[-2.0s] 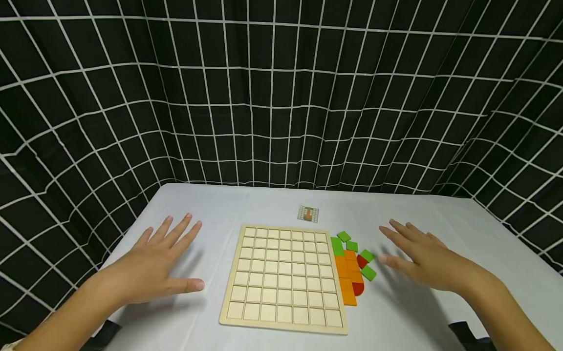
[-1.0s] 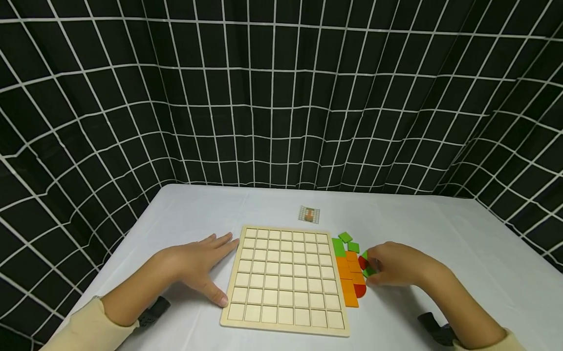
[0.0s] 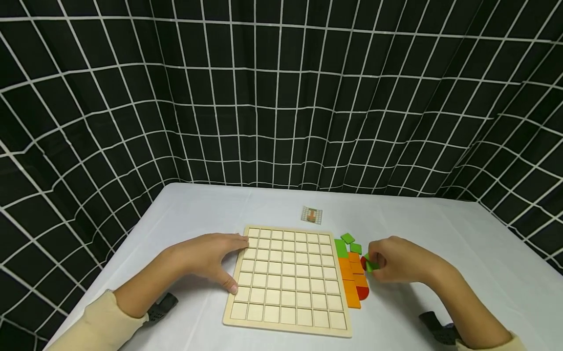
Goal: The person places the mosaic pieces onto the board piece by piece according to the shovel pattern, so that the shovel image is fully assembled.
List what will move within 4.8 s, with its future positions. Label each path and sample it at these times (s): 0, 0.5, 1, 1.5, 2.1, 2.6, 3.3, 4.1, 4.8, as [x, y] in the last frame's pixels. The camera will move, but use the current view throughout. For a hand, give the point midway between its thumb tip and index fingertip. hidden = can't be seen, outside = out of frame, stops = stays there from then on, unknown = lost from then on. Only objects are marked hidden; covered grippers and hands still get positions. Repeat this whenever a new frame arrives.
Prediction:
green square tile: [371, 265] [350, 255] [334, 246] [317, 245] [305, 239] [292, 237] [279, 234] stops
right hand: [378, 273] [356, 259] [340, 251] [326, 247] [314, 242] [301, 241] [287, 237] [285, 238] [283, 240]

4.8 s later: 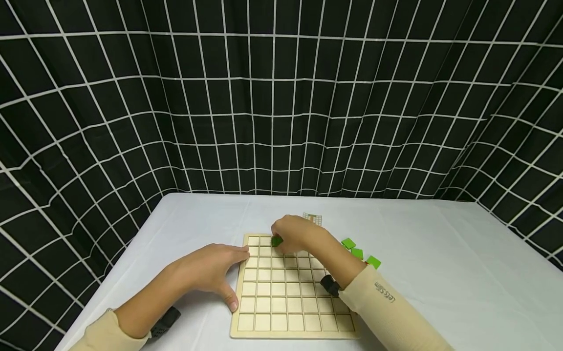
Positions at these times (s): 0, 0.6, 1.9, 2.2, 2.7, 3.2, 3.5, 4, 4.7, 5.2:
green square tile: [348, 244] [348, 244] [350, 242] [349, 242] [347, 239] [342, 235] [338, 235] [332, 236] [324, 234] [314, 236]
right hand: [282, 247] [337, 232] [358, 242] [357, 239] [355, 236] [351, 232] [348, 233] [341, 232] [334, 231] [324, 233]

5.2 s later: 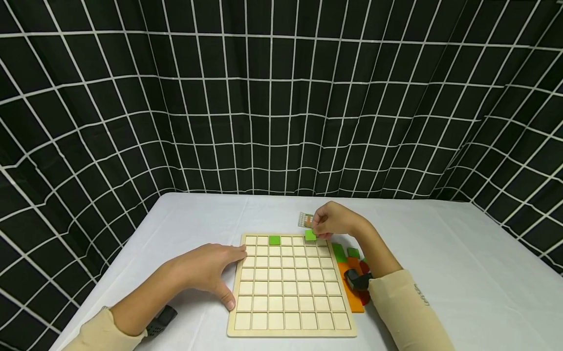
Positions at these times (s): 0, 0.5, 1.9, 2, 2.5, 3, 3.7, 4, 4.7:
green square tile: [311, 235] [300, 238] [286, 240] stops
right hand: [320, 232] [309, 234] [296, 239] [297, 240] [312, 240] [344, 245] [344, 253] [343, 252] [340, 240]

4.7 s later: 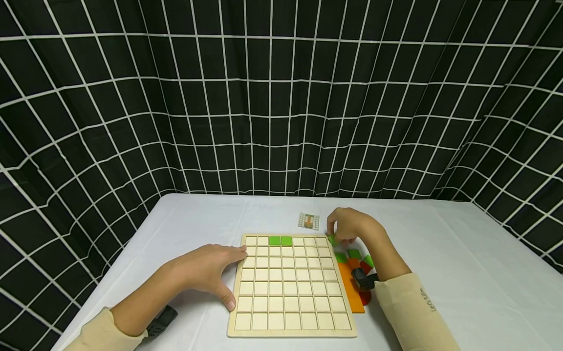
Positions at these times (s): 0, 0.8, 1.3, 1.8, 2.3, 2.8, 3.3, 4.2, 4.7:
green square tile: [333, 240] [323, 237] [314, 238] [307, 240] [304, 240] [299, 241] stops
right hand: [340, 240] [332, 241] [322, 242] [315, 243] [311, 243] [307, 243] [309, 240] [346, 245] [358, 260]

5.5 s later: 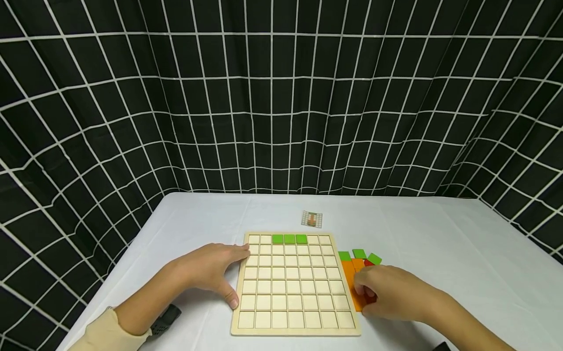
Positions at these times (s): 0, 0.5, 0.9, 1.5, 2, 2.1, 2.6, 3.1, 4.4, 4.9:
orange square tile: [359, 305] [359, 306] [360, 307] [357, 294] [352, 282] [349, 280] [337, 275] [328, 271] [301, 260] [296, 259]
right hand: [370, 307] [367, 310] [371, 311] [372, 297] [364, 285] [361, 285] [349, 277] [339, 274] [314, 263] [306, 262]

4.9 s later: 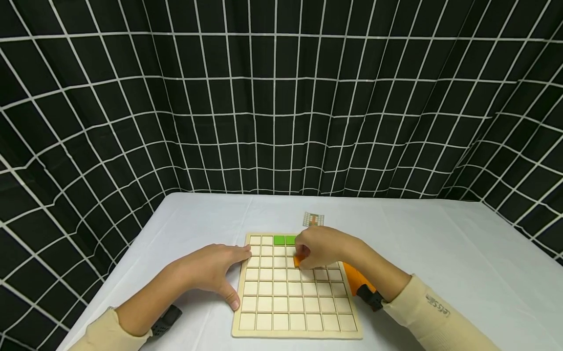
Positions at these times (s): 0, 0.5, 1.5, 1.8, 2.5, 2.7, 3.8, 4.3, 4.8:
orange square tile: [298, 260] [293, 253] stops
orange square tile: [354, 290] [354, 290] [354, 290] [354, 290] [354, 290] [354, 290] [356, 289] [353, 284] [344, 280]
right hand: [308, 263] [303, 257] [303, 252] [319, 246] [357, 273] [364, 284] [366, 295] [364, 289] [358, 283]

